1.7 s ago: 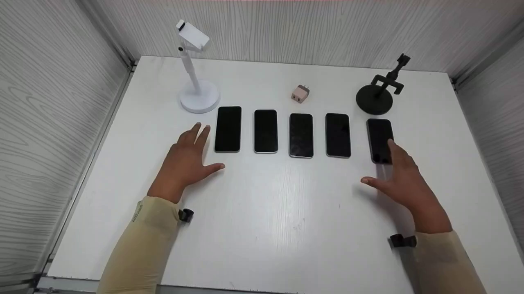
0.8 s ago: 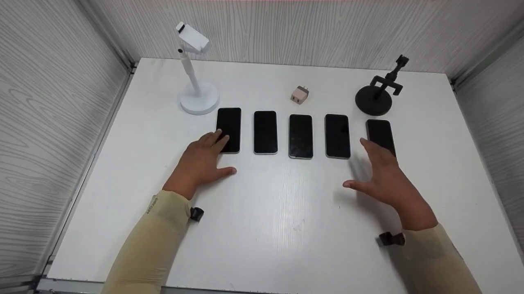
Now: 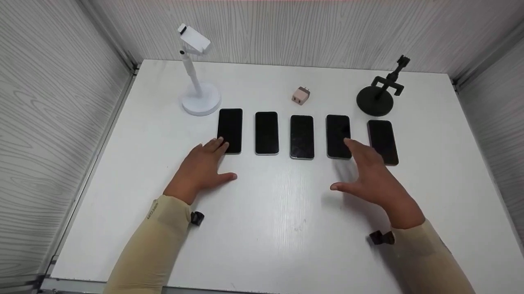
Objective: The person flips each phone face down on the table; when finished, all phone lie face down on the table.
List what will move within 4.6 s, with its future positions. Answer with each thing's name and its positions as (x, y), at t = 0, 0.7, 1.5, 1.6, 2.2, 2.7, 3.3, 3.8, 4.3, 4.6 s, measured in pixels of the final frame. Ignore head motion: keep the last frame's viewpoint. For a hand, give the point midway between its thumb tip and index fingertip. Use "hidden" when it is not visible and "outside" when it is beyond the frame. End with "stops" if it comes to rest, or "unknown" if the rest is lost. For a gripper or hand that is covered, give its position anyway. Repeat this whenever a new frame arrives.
white smartphone: (230, 131) (230, 137) (230, 144) (230, 145) (230, 151) (232, 156) (234, 163) (235, 169) (234, 175) (234, 178)
left hand: (228, 155) (227, 162) (227, 169) (227, 170) (227, 174) (227, 179) (229, 186) (229, 193) (224, 197) (223, 199)
right hand: (334, 160) (313, 169) (295, 177) (294, 178) (282, 186) (273, 191) (264, 195) (261, 196) (256, 196) (254, 194)

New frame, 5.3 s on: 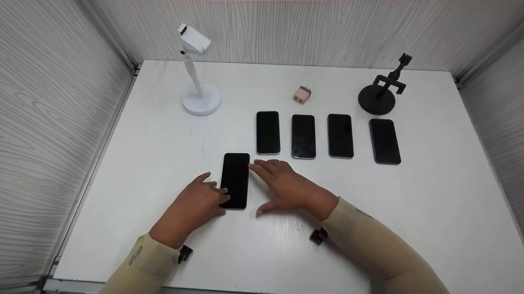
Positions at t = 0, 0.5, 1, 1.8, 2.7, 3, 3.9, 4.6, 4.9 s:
left hand: (224, 201) (223, 201) (222, 195) (221, 189) stops
right hand: (250, 185) (248, 179) (245, 178) (243, 178) (240, 173) (241, 172) (238, 170) (236, 164) (235, 165)

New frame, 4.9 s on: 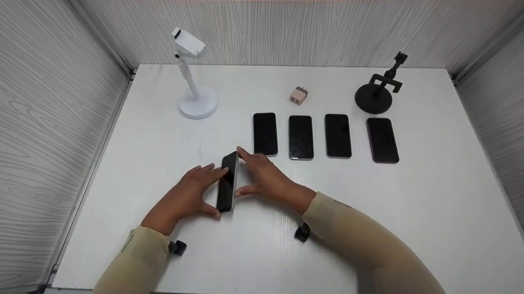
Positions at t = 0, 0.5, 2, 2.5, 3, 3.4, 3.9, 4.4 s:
white smartphone: (228, 181) (227, 181) (218, 183) (219, 183) (214, 182) (210, 181) (206, 179) (202, 178)
left hand: (221, 189) (222, 188) (207, 184) (206, 184) (200, 184) (196, 185) (192, 184) unknown
right hand: (233, 167) (229, 169) (222, 187) (225, 186) (222, 188) (217, 186) (214, 182) (210, 181)

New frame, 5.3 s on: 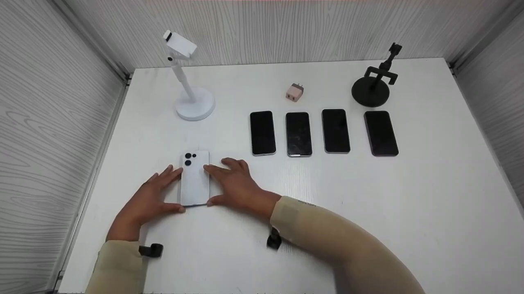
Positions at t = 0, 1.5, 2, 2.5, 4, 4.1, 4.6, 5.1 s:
right hand: (203, 181) (200, 183) (199, 182) (199, 182) (256, 116) unknown

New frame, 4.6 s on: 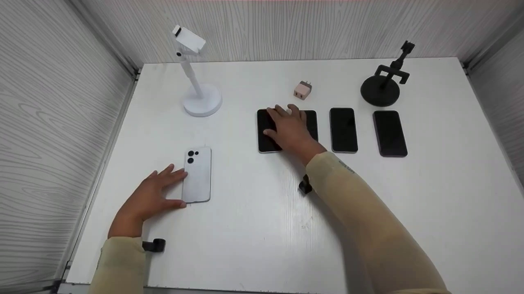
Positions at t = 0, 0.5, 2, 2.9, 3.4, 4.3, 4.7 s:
light blue smartphone: (269, 131) (268, 134) (263, 157) (260, 165) (259, 167) (259, 171) (259, 171)
left hand: (183, 184) (183, 185) (207, 173) (235, 177) (241, 178) (246, 178) (246, 179)
right hand: (263, 115) (262, 118) (257, 139) (253, 147) (252, 149) (251, 152) (256, 153)

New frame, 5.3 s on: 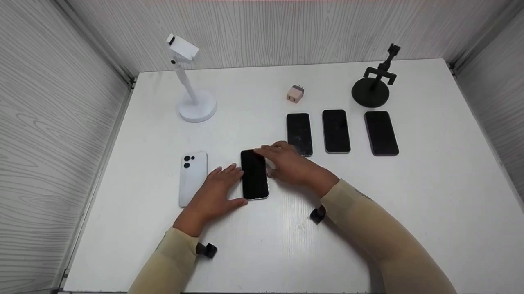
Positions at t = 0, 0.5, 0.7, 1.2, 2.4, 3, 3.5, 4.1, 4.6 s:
light blue smartphone: (255, 174) (254, 175) (254, 176) (253, 175) (251, 171) (248, 172) (246, 173) (244, 175) (244, 177)
left hand: (241, 182) (241, 183) (241, 183) (242, 183) (246, 180) (243, 176) (238, 175) (234, 179) (231, 185)
right hand: (258, 158) (257, 160) (257, 160) (257, 156) (250, 159) (247, 163) (248, 171) (249, 174) (251, 174)

